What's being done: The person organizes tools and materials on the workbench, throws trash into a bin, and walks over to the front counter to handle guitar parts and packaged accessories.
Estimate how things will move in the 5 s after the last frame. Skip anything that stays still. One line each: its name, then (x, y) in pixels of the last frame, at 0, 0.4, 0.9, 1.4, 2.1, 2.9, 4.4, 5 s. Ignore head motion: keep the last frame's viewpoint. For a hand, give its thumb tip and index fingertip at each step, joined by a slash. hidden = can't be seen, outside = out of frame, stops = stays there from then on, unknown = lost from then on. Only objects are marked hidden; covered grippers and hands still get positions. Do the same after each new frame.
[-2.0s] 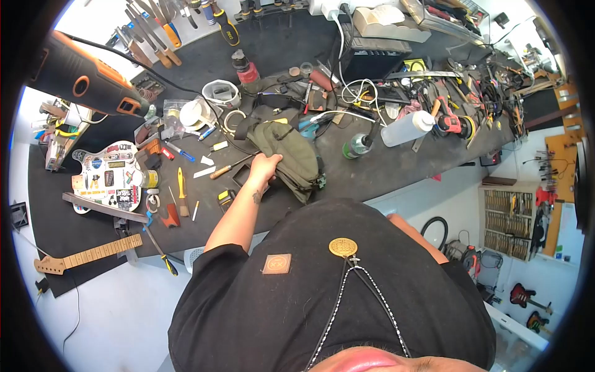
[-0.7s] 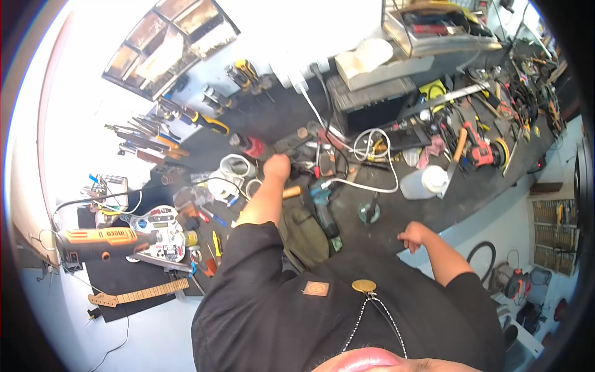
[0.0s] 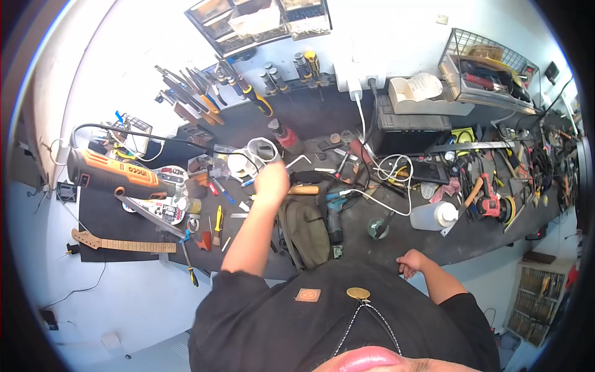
small dark sanding block: hidden (219, 109) (231, 111) (321, 152) (324, 147) stops
left hand: (281, 173)/(280, 171) (218, 100)/(224, 99) (244, 111)/(239, 112) (317, 160)/(316, 153) (317, 159)/(316, 157) (231, 138)/(230, 135) (284, 228)/(274, 232) (295, 229)/(294, 222)

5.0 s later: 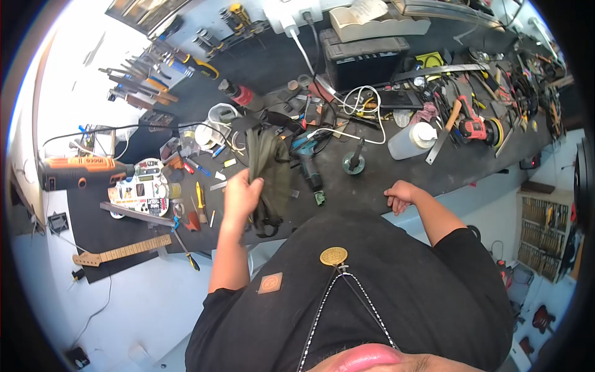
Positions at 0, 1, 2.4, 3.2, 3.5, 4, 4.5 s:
olive green fabric bag: (267, 174) (272, 106) stops
flat black rectangular device: (399, 100) (399, 100) (399, 100) (399, 100) (405, 100) (403, 85) (409, 91)
white charging cable: (362, 101) (362, 101) (362, 101) (366, 102) (377, 103) stops
left hand: (261, 179)/(259, 173) (321, 112)/(306, 102) (366, 110)/(363, 106) (358, 108)/(358, 112) (397, 103)/(395, 94) (389, 80)/(383, 77) (370, 91)/(370, 87)

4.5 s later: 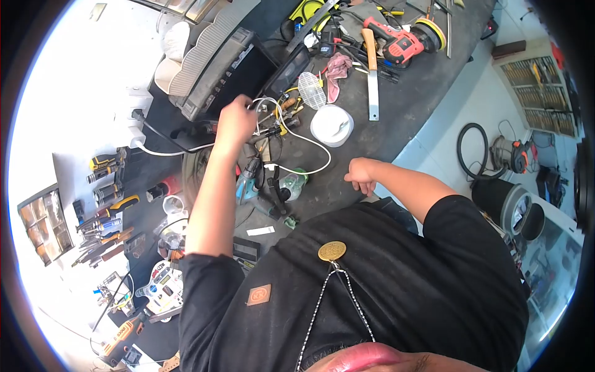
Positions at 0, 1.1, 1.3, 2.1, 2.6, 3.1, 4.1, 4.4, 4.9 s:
flat black rectangular device: (290, 71) (290, 71) (298, 91) (313, 96) stops
left hand: (251, 111)/(250, 105) (295, 272)/(293, 268) (297, 286)/(296, 283) (294, 278)/(292, 269) (295, 274)/(292, 267) (294, 273)/(292, 266) (146, 108)/(142, 97) (166, 121)/(158, 108) (294, 268)/(291, 263)
right hand: (351, 179)/(358, 190) (317, 73)/(300, 70) (310, 82)/(313, 76) (296, 81)/(296, 75) (311, 80)/(308, 72) (248, 68)/(254, 54) (394, 113)/(392, 112) (390, 161)/(389, 158) (339, 82)/(339, 89)

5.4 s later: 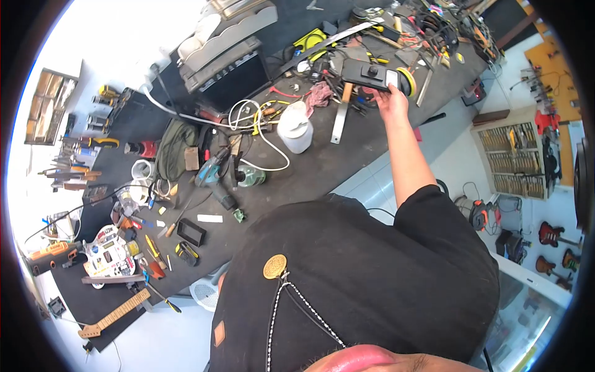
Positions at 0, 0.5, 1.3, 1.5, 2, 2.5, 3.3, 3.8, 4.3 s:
flat black rectangular device: (369, 75) (369, 113) (380, 186) (405, 224) (479, 277) hidden hidden hidden hidden
wooden-handled pull saw: (343, 107) (343, 107) (343, 107) (343, 107) (343, 107) (343, 107) (343, 107) (345, 94) (354, 116)
left hand: (238, 273)/(235, 272) (241, 256)/(239, 255) (255, 232)/(253, 230) (259, 229)/(257, 226) (287, 236)/(283, 231) (325, 233)/(321, 227) (365, 167)/(362, 162) (357, 101)/(351, 89) (373, 109)/(367, 101)
right hand: (389, 84)/(385, 80) (390, 112)/(388, 110) (396, 189)/(397, 189) (424, 236)/(419, 235) (430, 249)/(428, 252) (443, 235)/(441, 237) (427, 192)/(429, 193) (435, 139)/(434, 138) (437, 81)/(442, 86)

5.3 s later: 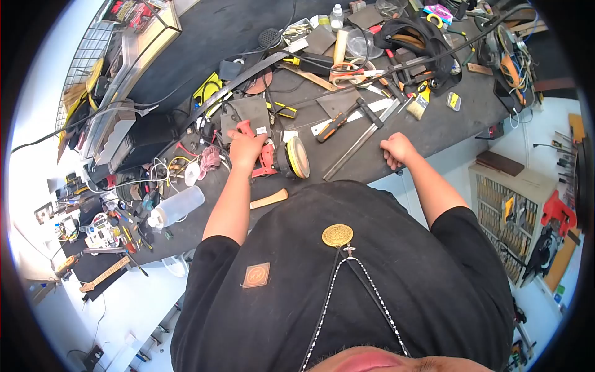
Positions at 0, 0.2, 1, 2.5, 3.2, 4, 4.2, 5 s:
red polisher with yellow pad: (267, 156) (268, 158) (282, 167) (280, 172) stops
dark gray sandpaper sheet: (244, 116) (244, 116) (244, 116) (238, 77) (243, 51) (240, 72) stops
coil of silver wire: hidden hidden hidden (248, 126) (248, 126) (236, 125) (229, 121) (226, 120)
left hand: (265, 135)/(233, 132) (264, 137)/(234, 135) (270, 148)/(244, 160) (212, 88)/(210, 84) (259, 134)/(256, 129) (224, 129)/(223, 124) (219, 131)/(217, 123) (213, 132)/(214, 125)

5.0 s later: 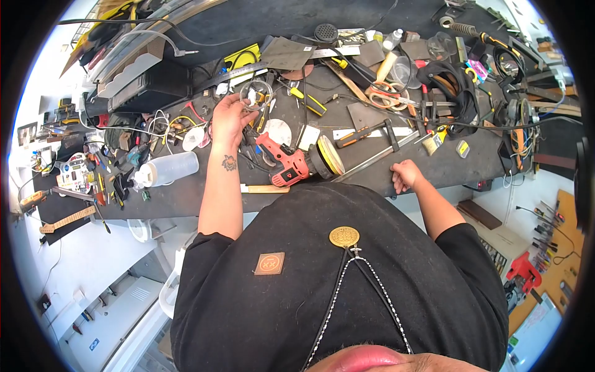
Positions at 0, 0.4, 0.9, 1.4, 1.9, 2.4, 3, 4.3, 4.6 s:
coil of silver wire: (256, 95) (268, 104) (240, 16) outside (285, 75) (262, 102) (277, 97) stops
thin metal tool: hidden hidden hidden hidden hidden hidden (252, 135) (236, 144) (246, 148)
left hand: (242, 102)/(244, 95) (253, 108)/(255, 101) (200, 22)/(201, 6) outside (261, 72)/(266, 59) (249, 100)/(249, 93) (320, 131)/(318, 128) (251, 151)/(248, 157) (259, 161)/(255, 164)

